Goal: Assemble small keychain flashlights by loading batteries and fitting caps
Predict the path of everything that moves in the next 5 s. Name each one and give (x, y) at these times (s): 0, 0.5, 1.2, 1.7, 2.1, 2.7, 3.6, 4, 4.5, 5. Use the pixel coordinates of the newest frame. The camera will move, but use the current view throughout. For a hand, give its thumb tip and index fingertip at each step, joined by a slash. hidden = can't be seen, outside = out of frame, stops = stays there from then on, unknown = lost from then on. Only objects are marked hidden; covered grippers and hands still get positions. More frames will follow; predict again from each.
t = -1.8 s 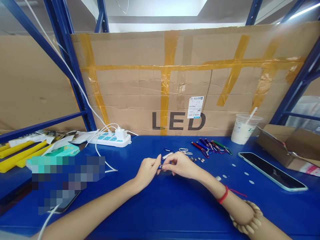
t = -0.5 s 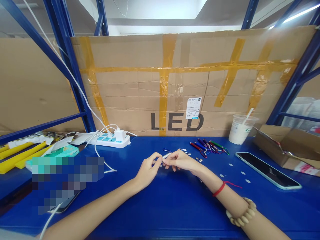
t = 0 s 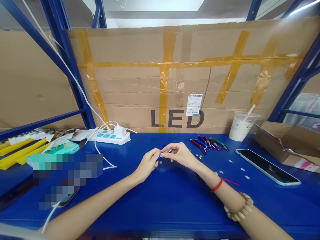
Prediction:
blue flashlight body: (159, 156) (158, 157) (149, 150) (150, 150) (152, 148) stops
left hand: (162, 149)/(160, 158) (161, 149)/(160, 158) (151, 141)/(153, 150) (149, 142)/(151, 150) (150, 143)/(152, 151) stops
right hand: (161, 155)/(161, 154) (160, 157)/(160, 154) (176, 142)/(178, 145) (188, 147)/(188, 148) (194, 150)/(194, 150) (182, 148)/(184, 148) (188, 153)/(184, 150) (189, 148)/(187, 147) (182, 151)/(181, 150) (193, 149)/(198, 152)

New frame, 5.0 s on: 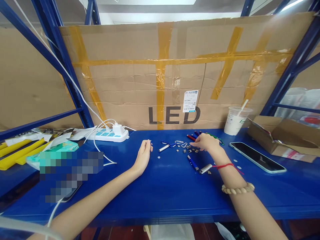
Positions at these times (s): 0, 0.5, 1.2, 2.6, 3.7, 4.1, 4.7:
blue flashlight body: (151, 144) (151, 144) (151, 142) (159, 149) (174, 149) (177, 151) (182, 156)
silver button battery: hidden (184, 151) (183, 140) (177, 143) (183, 144) (183, 147) (185, 154)
left hand: (150, 139)/(152, 147) (150, 139)/(152, 146) (152, 139)/(153, 143) (164, 147)/(162, 150) (177, 148)/(178, 154) (180, 151)/(181, 155) (184, 156)/(187, 160)
right hand: (190, 143)/(194, 146) (188, 153)/(187, 152) (184, 143)/(183, 140) (177, 143)/(177, 143) (187, 145)/(181, 144) (186, 148)/(182, 147) (184, 153)/(185, 154)

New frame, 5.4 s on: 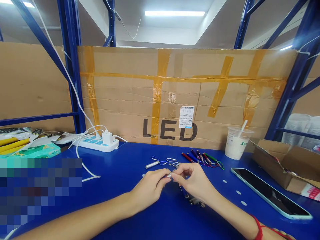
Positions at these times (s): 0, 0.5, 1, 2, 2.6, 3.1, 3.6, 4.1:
blue flashlight body: (166, 177) (163, 175) (153, 161) (162, 169) (161, 171) (166, 172) (164, 175) (163, 175)
silver button battery: hidden hidden (178, 167) (178, 168) (170, 168) (171, 171) (169, 175) hidden
left hand: (169, 176)/(172, 184) (169, 173)/(169, 177) (160, 159)/(160, 163) (167, 170)/(167, 172) (170, 172)/(169, 171) (167, 172)/(170, 179) (168, 176)/(171, 179) (170, 176)/(169, 175)
right hand: (168, 174)/(174, 181) (170, 168)/(171, 173) (183, 165)/(183, 168) (182, 167)/(181, 169) (171, 168)/(170, 169) (171, 170)/(171, 172) stops

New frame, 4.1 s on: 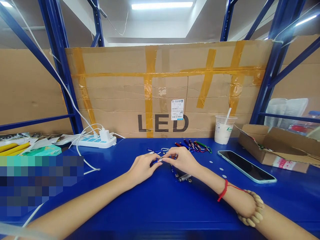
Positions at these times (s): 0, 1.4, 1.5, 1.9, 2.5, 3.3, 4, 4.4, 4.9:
blue flashlight body: (156, 161) (149, 152) stops
left hand: (162, 161)/(162, 161) (156, 150)/(155, 153) stops
right hand: (163, 158)/(163, 160) (172, 152)/(168, 151) (171, 152)/(167, 151) (172, 154)/(168, 156) (174, 155)/(169, 155) (172, 155)/(168, 153) stops

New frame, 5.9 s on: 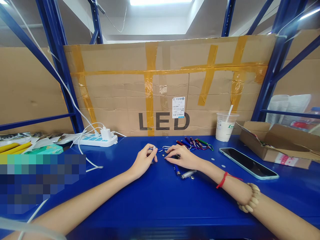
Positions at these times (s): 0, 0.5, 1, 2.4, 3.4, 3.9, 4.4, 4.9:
blue flashlight body: (151, 150) (151, 150) (154, 151) (155, 152) (155, 153) stops
left hand: (158, 147)/(157, 151) (159, 148)/(157, 151) (161, 150)/(160, 152) (162, 152)/(161, 154) (163, 152)/(162, 154) (163, 152)/(163, 155) (163, 153)/(164, 153) (164, 155)/(166, 152)
right hand: (167, 159)/(164, 160) (169, 154)/(165, 153) (167, 158)/(164, 154) (170, 155)/(168, 153) (168, 154)/(167, 154) (169, 150)/(168, 151) (165, 150)/(165, 152) (164, 150)/(165, 153)

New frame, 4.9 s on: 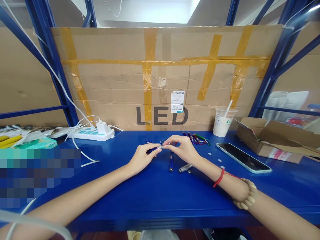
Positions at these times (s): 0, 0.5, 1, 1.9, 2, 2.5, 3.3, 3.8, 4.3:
blue flashlight body: (154, 149) (155, 151) (156, 151) (160, 156) (160, 157) (159, 155) (157, 151) (158, 157) (157, 158)
silver button battery: (161, 147) (162, 149) (162, 151) (164, 156) (164, 157) (162, 154) hidden hidden hidden
left hand: (161, 149)/(164, 146) (162, 149)/(164, 150) (162, 150)/(164, 153) (161, 155)/(164, 159) (161, 156)/(164, 160) (161, 154)/(164, 155) (160, 149)/(162, 154) (163, 157)/(163, 160) (162, 158)/(160, 160)
right hand: (162, 145)/(163, 147) (162, 148)/(163, 148) (163, 149)/(164, 150) (163, 155)/(165, 155) (163, 156)/(165, 156) (163, 153)/(164, 155) (162, 152)/(163, 150) (166, 155)/(166, 157) (167, 157)/(169, 158)

